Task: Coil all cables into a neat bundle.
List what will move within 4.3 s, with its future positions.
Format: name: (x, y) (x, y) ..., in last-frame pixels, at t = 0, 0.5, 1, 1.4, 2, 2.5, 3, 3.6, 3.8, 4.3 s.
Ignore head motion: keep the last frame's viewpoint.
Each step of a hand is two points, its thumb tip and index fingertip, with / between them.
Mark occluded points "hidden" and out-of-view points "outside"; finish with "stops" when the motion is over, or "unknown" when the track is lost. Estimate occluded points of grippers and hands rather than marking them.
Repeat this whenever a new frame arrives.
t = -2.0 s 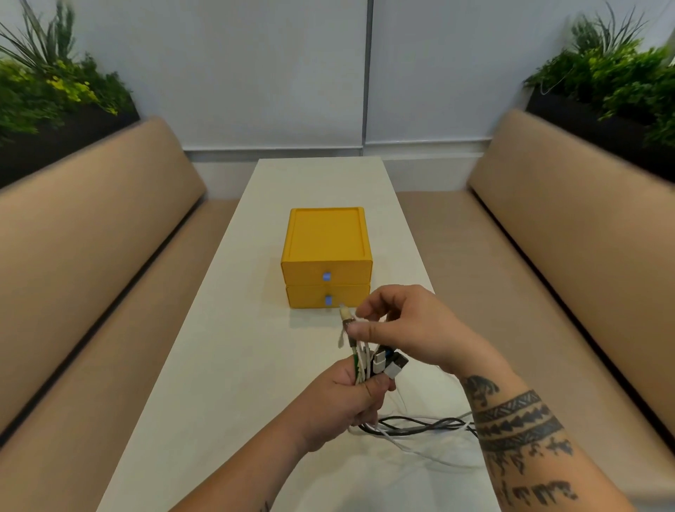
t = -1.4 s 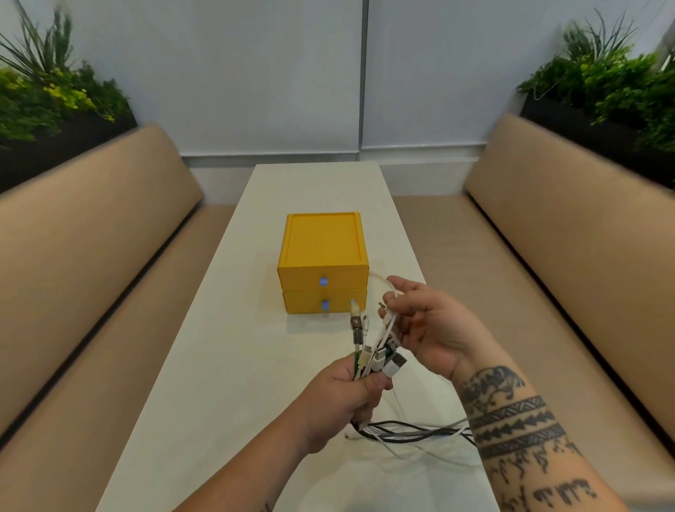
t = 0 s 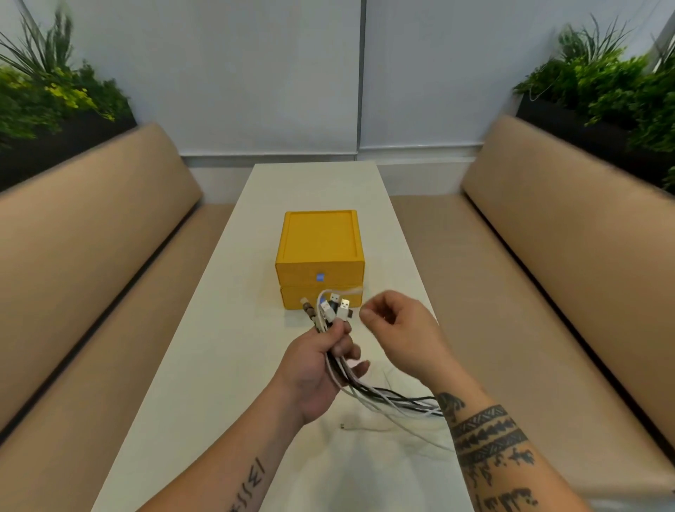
bundle of white and black cables: (359, 389) (341, 372) (343, 362) (352, 360) (344, 356) (352, 372) (366, 384) (358, 395) stops
left hand: (344, 321)/(350, 332) (326, 311)/(335, 325) (333, 302)/(353, 314) (343, 298)/(361, 293) (320, 300)/(338, 312) (322, 307)/(327, 322) (353, 321)/(359, 344) (363, 340)/(360, 361) (364, 342)/(358, 358) (370, 343)/(361, 355)
right hand: (364, 309)/(363, 313) (333, 347)/(338, 357) (338, 340)/(334, 329) (346, 332)/(340, 331) (348, 357)/(357, 359) (366, 394)/(373, 392) (385, 299)/(374, 297) (343, 293)/(347, 291) (353, 270)/(343, 293) (317, 295)/(315, 294)

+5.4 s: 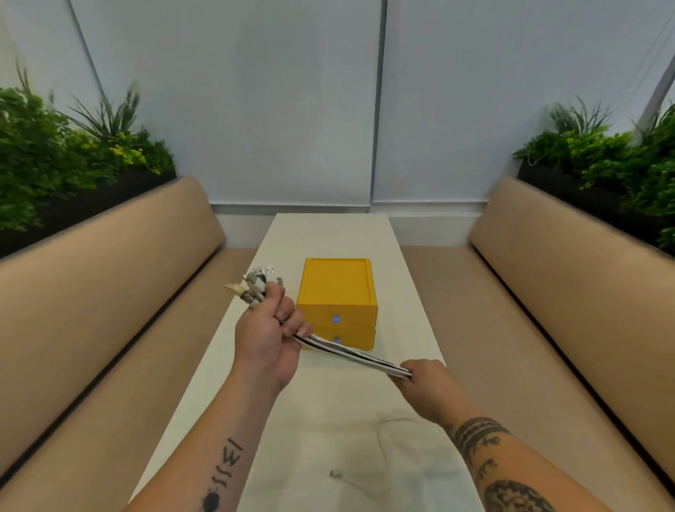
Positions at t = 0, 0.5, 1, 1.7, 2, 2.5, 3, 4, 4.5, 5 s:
bundle of white and black cables: (364, 359) (308, 278) (288, 300) (251, 323) (216, 315) (293, 291) (345, 304) (339, 335) (303, 387) (249, 340)
left hand: (271, 282)/(280, 295) (238, 173)/(235, 185) (89, 187)/(84, 186) (199, 162)/(190, 162) (150, 205)/(154, 208) (206, 251)/(248, 299) (353, 336)/(362, 312) (183, 293)/(191, 292) (229, 287)/(248, 291) (237, 347)/(219, 340)
right hand: (389, 367)/(411, 390) (281, 289)/(312, 302) (419, 353)/(445, 383) (188, 258)/(192, 248) (201, 319)/(226, 353) (306, 304)/(326, 328) (346, 311)/(365, 317) (480, 372)/(497, 393) (320, 413)/(358, 331) (251, 345)/(276, 361)

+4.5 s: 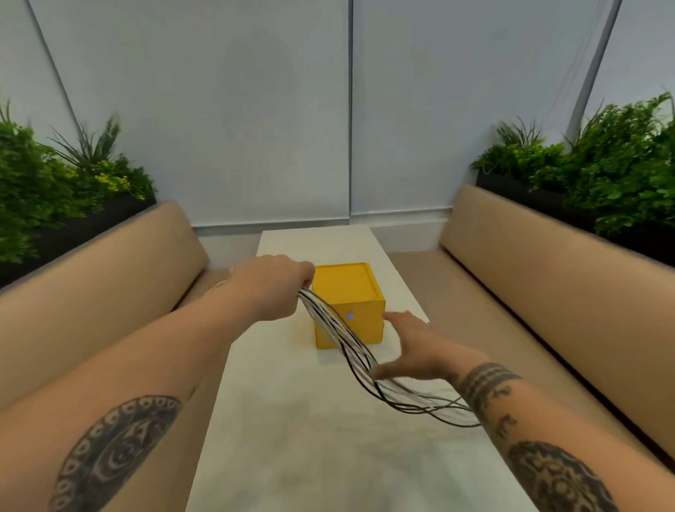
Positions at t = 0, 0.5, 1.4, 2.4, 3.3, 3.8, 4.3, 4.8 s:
bundle of white and black cables: (359, 359) (305, 328) (350, 299) (331, 277) (338, 305) (384, 305) (399, 303) (394, 299)
left hand: (285, 284)/(302, 286) (293, 336)/(276, 332) (292, 303)/(269, 307) (334, 261)/(327, 284) (328, 249)/(337, 270) (378, 209)/(380, 247) (334, 217)/(351, 242) (306, 223)/(332, 246)
right hand: (372, 380)/(386, 316) (312, 329)/(332, 342) (412, 303)/(426, 307) (328, 272)/(337, 292) (329, 311)/(318, 309) (366, 316)/(374, 337) (385, 312)/(412, 340) (372, 327)/(392, 287)

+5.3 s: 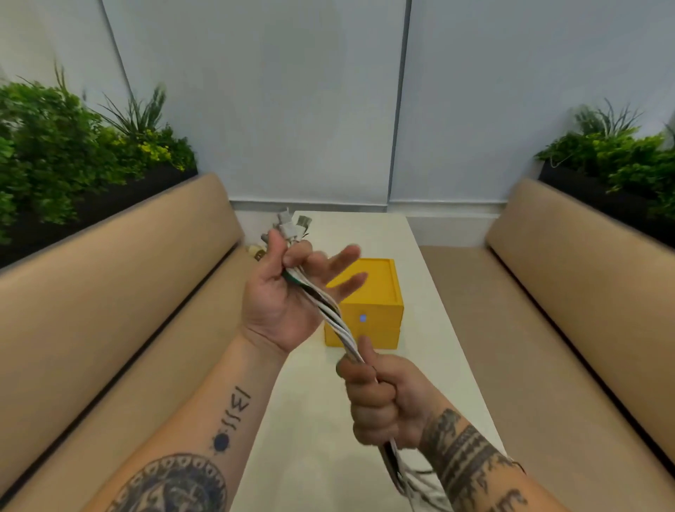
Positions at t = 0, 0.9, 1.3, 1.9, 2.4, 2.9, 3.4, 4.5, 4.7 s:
bundle of white and black cables: (350, 346) (332, 327) (412, 380) (371, 371) (350, 339) (354, 349) (355, 332) (367, 332) (367, 324)
left hand: (282, 226)/(302, 264) (252, 208)/(257, 240) (400, 377)/(366, 377) (387, 411)/(359, 406) (370, 322)/(360, 343) (365, 293)/(375, 313) (324, 275)/(351, 293) (362, 297)/(352, 327) (372, 289)/(356, 322)
right hand: (349, 336)/(357, 374) (357, 339)/(357, 373) (378, 374)/(396, 383) (357, 344)/(365, 354) (369, 309)/(377, 318) (366, 314)/(376, 309) (379, 346)/(384, 352) (360, 362)/(358, 351) (368, 352)/(368, 334)

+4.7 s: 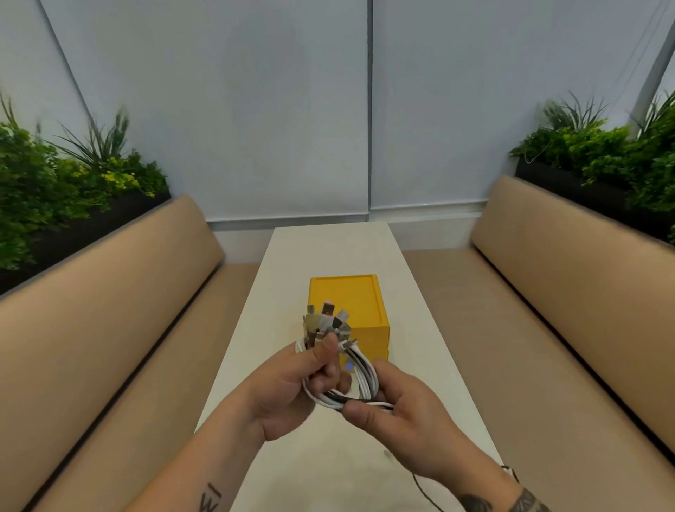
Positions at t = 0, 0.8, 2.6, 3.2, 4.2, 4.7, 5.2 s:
bundle of white and black cables: (342, 375) (351, 367) (347, 366) (360, 390) (363, 338) (374, 336) (383, 356)
left hand: (342, 338)/(329, 372) (357, 325)/(360, 337) unknown
right hand: (345, 408)/(344, 384) (357, 399)/(365, 385) (359, 339)/(341, 320) (363, 355)/(357, 344) (399, 320)/(376, 331) (367, 341)/(365, 345) (398, 344)/(396, 354)

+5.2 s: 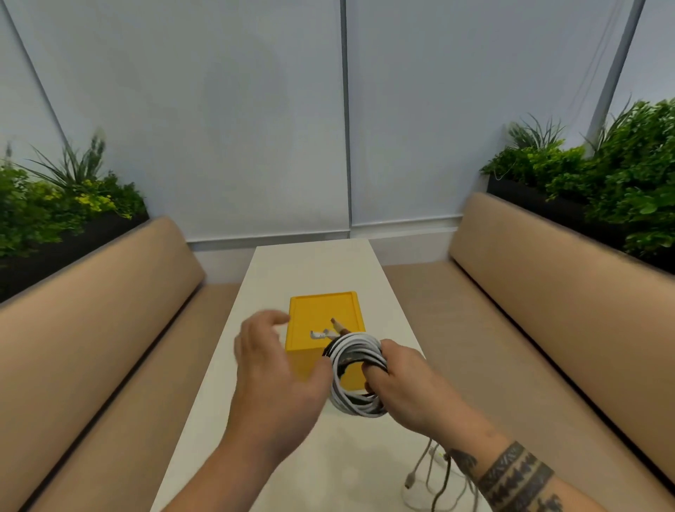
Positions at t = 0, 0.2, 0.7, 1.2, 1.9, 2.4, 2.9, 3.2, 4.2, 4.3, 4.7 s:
bundle of white and black cables: (356, 374) (343, 413) (375, 409) (356, 341) (372, 357) (369, 388) (345, 378) (334, 355) (346, 347) (352, 350) (351, 380)
left hand: (321, 352)/(291, 315) (334, 399)/(365, 330) (368, 382)/(384, 331) (340, 317)/(348, 307) (357, 330)/(357, 321) (345, 314)/(377, 350) (354, 328)/(354, 342) (339, 295)/(338, 311) (339, 290)/(339, 299) (347, 300)/(344, 304) (360, 314)/(343, 315)
right hand: (371, 362)/(370, 371) (344, 386)/(344, 393) (366, 365)/(372, 380) (393, 299)/(352, 324) (375, 368)/(386, 355) (376, 380)/(373, 378) (365, 366)/(362, 334) (381, 340)/(382, 351) (406, 315)/(331, 330) (361, 320)/(336, 330) (350, 346)/(354, 361)

